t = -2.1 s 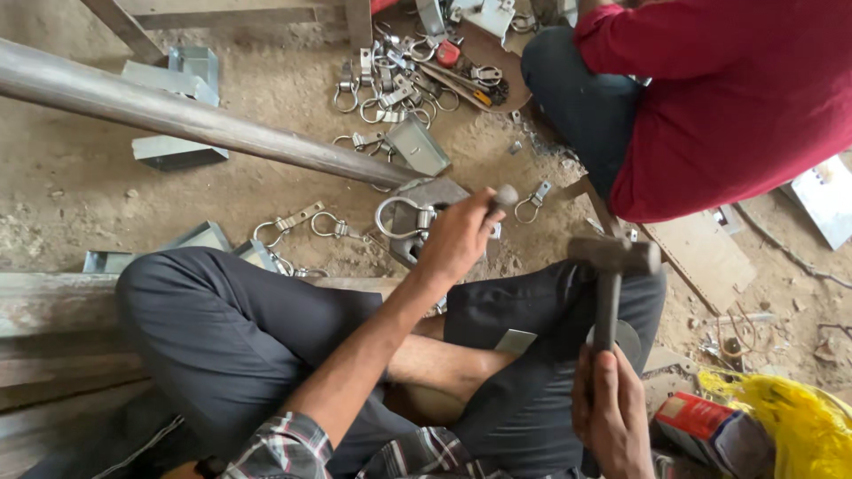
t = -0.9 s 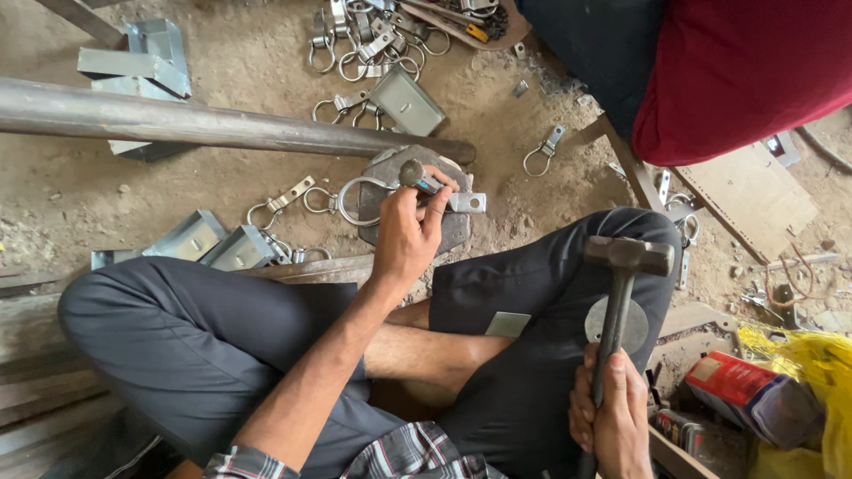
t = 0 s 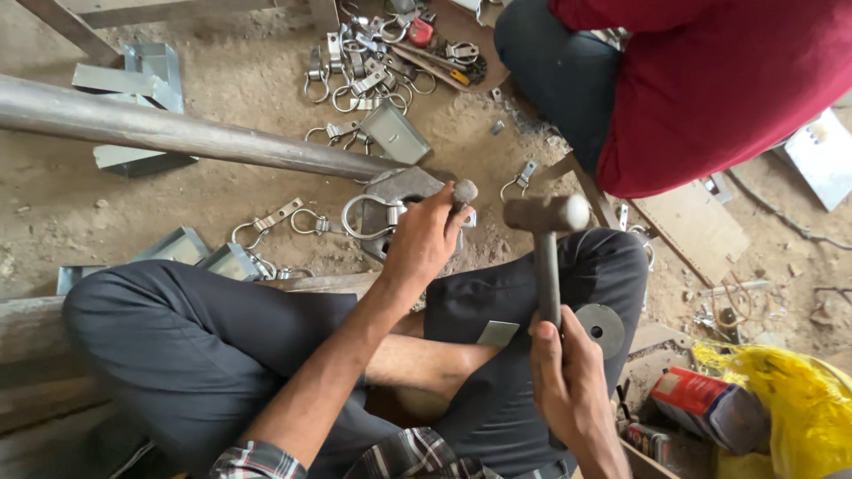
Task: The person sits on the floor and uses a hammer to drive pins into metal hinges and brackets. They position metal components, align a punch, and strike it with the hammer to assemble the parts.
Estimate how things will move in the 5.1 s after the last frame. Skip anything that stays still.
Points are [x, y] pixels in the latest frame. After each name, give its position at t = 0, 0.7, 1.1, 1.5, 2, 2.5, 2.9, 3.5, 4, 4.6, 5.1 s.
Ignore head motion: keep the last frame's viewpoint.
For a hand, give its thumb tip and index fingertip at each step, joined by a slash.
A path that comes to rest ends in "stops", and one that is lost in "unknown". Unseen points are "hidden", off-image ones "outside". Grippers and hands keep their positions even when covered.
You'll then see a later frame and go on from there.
steel hammer: [547, 273] [578, 351] [588, 339] [595, 333] [588, 334] [590, 336] [586, 343] [585, 340] [583, 337] [549, 312] [514, 249]
steel chisel punch with blue mark: [461, 200] [415, 179] [377, 166] [379, 167] [383, 171] [385, 171] [405, 184] [420, 194] [438, 197] [452, 200] [462, 204]
ring clamp with hinged strap: [395, 216] [395, 216] [405, 211] [408, 210] [408, 210] [413, 211] [410, 211] [407, 210] [407, 208] [393, 216] [393, 216]
left hand: [471, 207]/[457, 184] [434, 181]/[431, 179] [399, 170]/[400, 167] [401, 168]/[402, 167] [405, 172]/[407, 175] [403, 173]/[403, 167] [424, 187]/[426, 187] [438, 197]/[438, 191] [455, 201]/[453, 196] [464, 207]/[458, 191] [467, 212]/[460, 193]
right hand: [545, 322]/[531, 337] [578, 384]/[563, 398] [596, 383]/[564, 383] [600, 373]/[571, 382] [591, 373]/[564, 381] [593, 378]/[565, 385] [596, 384]/[568, 381] [592, 376]/[559, 390] [589, 373]/[560, 390] [549, 358]/[535, 372] [516, 302]/[520, 321]

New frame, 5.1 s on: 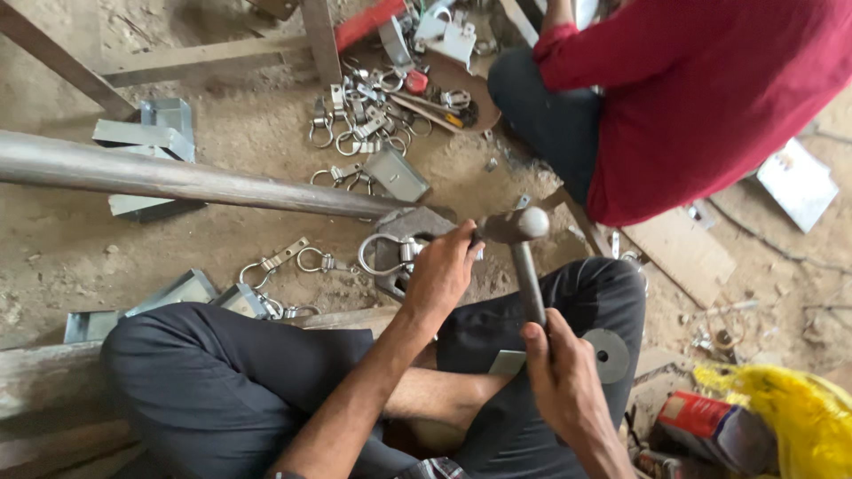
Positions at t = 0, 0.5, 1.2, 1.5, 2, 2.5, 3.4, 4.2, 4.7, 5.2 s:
steel hammer: [528, 277] [548, 265] [600, 342] [594, 333] [573, 326] [534, 268] [591, 341] [583, 338] [586, 336] [576, 341]
steel chisel punch with blue mark: [475, 236] [482, 225] [444, 214] [450, 218] [473, 222] [481, 228] [478, 220] [438, 218] [449, 228] [467, 238]
ring clamp with hinged strap: [410, 250] [410, 250] [420, 250] [417, 248] [411, 250] [411, 250] [411, 250] [427, 247] [428, 242] [440, 253]
left hand: [481, 243]/[473, 226] [481, 240]/[472, 225] [462, 217]/[457, 216] [466, 220]/[461, 218] [481, 227]/[467, 210] [485, 235]/[478, 225] [482, 227]/[471, 218] [456, 218]/[457, 218] [468, 228]/[465, 225] [485, 235]/[483, 232]
right hand: [534, 327]/[538, 345] [534, 319]/[529, 333] [599, 382]/[569, 393] [594, 374]/[567, 386] [570, 368]/[550, 383] [546, 314]/[549, 316] [596, 388]/[572, 393] [592, 386]/[572, 391] [585, 377]/[571, 396] [585, 403]/[595, 387]

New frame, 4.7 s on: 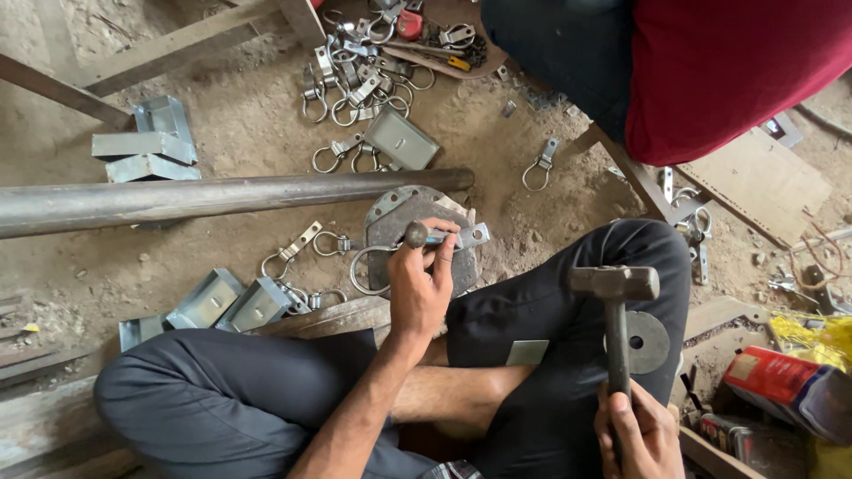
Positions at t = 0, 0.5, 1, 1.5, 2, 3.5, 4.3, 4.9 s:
steel hammer: [616, 337] [603, 346] [541, 285] [530, 290] [538, 299] [654, 364] [649, 339] [656, 340]
steel chisel punch with blue mark: [431, 237] [454, 246] [478, 243] [486, 238] [483, 250] [452, 237] [444, 219] [330, 248]
ring clamp with hinged strap: [410, 255] [422, 271] [422, 271] [422, 271] [422, 271] [431, 279] [427, 260] [439, 263]
left hand: [453, 235]/[450, 230] [476, 239]/[473, 235] [497, 238]/[488, 228] [500, 246]/[499, 221] [497, 245]/[488, 227] [467, 242]/[461, 237] [455, 231]/[447, 219] [375, 240]/[343, 240]
right hand: [616, 389]/[602, 407] [617, 420]/[629, 400] [554, 348]/[576, 343] [545, 355]/[565, 343] [529, 348]/[550, 331] [671, 401]/[628, 401] [671, 377]/[628, 387] [629, 381]/[630, 380]

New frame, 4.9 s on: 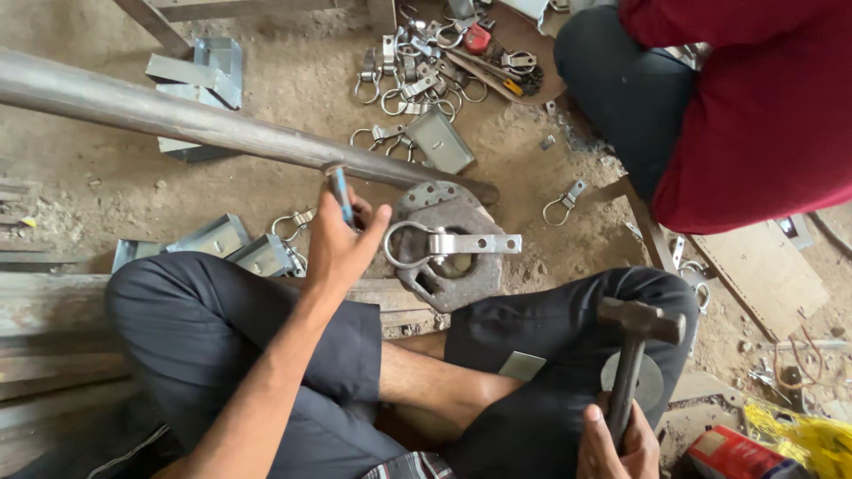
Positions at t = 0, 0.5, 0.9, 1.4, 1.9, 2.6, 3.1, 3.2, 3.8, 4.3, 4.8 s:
steel hammer: [626, 369] [525, 274] [520, 258] [507, 241] [527, 282] [576, 300] [577, 299] [579, 298] [577, 297] [575, 282] [559, 243]
steel chisel punch with blue mark: [343, 202] [353, 231] [346, 220] [347, 195] [344, 201] [452, 195] [450, 184] [449, 183] [449, 189] [485, 183] [498, 191]
ring clamp with hinged strap: [442, 243] [430, 234] [420, 223] [422, 199] [419, 211] [441, 219] [441, 214] [441, 213] [421, 213] stops
heavy hexagonal iron anvil block: [450, 254] [439, 245] [432, 234] [431, 214] [431, 219] stops
left hand: [388, 206]/[358, 198] [399, 225]/[379, 234] [394, 218]/[370, 228] [389, 197]/[368, 205] [378, 201]/[361, 205] [443, 134]/[443, 182] [463, 180]/[476, 161] [459, 180]/[473, 161] [469, 178]/[480, 175] [496, 153]/[503, 180] [499, 161]/[501, 185]
right hand: [592, 400]/[592, 401] [494, 308]/[500, 286] [487, 288]/[500, 273] [471, 266]/[484, 232] [503, 324]/[501, 301] [540, 336]/[547, 314] [539, 334]/[550, 309] [539, 337]/[550, 310] [539, 330]/[551, 310] [575, 298]/[546, 311] [539, 280]/[562, 275]

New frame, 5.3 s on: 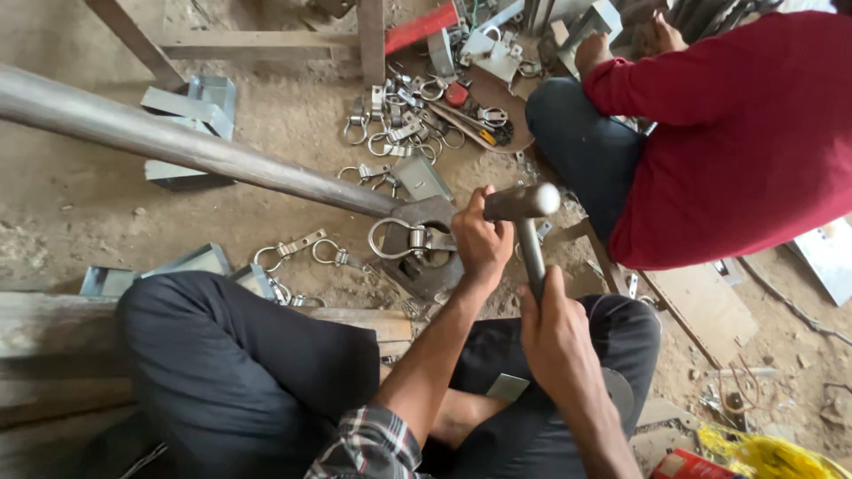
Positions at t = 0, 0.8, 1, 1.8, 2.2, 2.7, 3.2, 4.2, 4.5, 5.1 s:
steel hammer: [531, 255] [599, 374] [595, 374] [573, 325] [546, 249] [580, 241] [556, 365] [466, 320] stops
steel chisel punch with blue mark: [490, 213] [432, 210] [439, 211] [483, 210] [503, 217] [515, 208] [383, 232] [377, 262] stops
left hand: [496, 202]/[495, 194] [433, 178]/[444, 199] [436, 178]/[447, 200] [492, 184]/[491, 208] [504, 201]/[504, 207] [503, 195]/[505, 202] [399, 208]/[398, 235] [370, 248]/[380, 234] stops
right hand: [528, 291]/[544, 283] [607, 407]/[575, 411] [603, 403]/[571, 411] [570, 358]/[564, 366] [540, 281]/[547, 288] [561, 295]/[556, 301] [541, 394]/[537, 405] [450, 339]/[450, 340] [465, 346]/[458, 361] [457, 349]/[456, 356]

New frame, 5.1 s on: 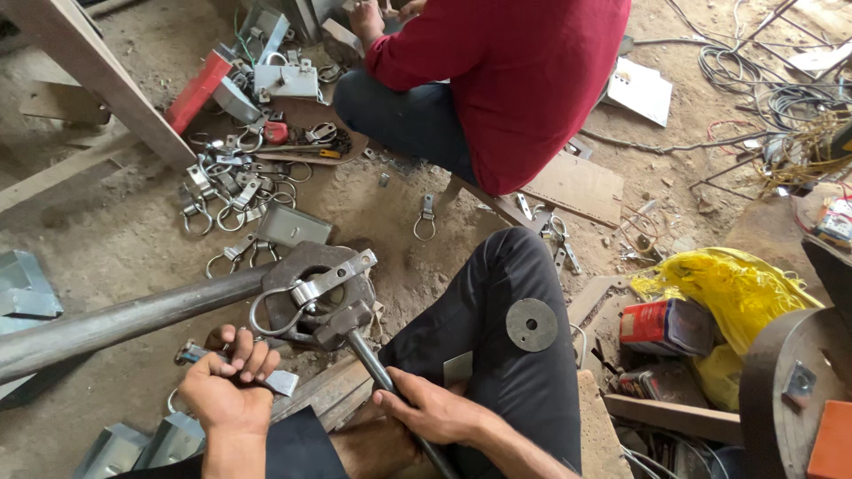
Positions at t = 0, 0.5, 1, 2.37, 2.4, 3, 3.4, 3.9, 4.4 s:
steel hammer: [371, 365] [369, 362] [366, 361] [365, 370] [366, 370] [429, 323] [432, 319] [425, 329] [418, 300]
steel chisel punch with blue mark: [240, 369] [238, 374] [233, 374] [204, 366] [198, 362] [285, 297] [300, 298] [309, 293] [329, 284]
ring clamp with hinged strap: [306, 293] [306, 293] [306, 293] [306, 293] [306, 293] [293, 310] [298, 311] [282, 316] [277, 323]
left hand: [225, 365]/[229, 344] [224, 368]/[227, 348] [222, 365]/[219, 344] [200, 360]/[186, 341] [195, 358]/[177, 339] [295, 299]/[284, 287] [310, 300]/[297, 291] [322, 294]/[320, 286] [337, 288]/[331, 280]
right hand: [374, 395]/[380, 399] [372, 393]/[375, 398] [373, 397]/[381, 390] [359, 397]/[363, 350] [358, 398]/[364, 352] [427, 336]/[417, 309] [431, 334]/[415, 308] [426, 337]/[406, 319] [412, 318]/[415, 298]

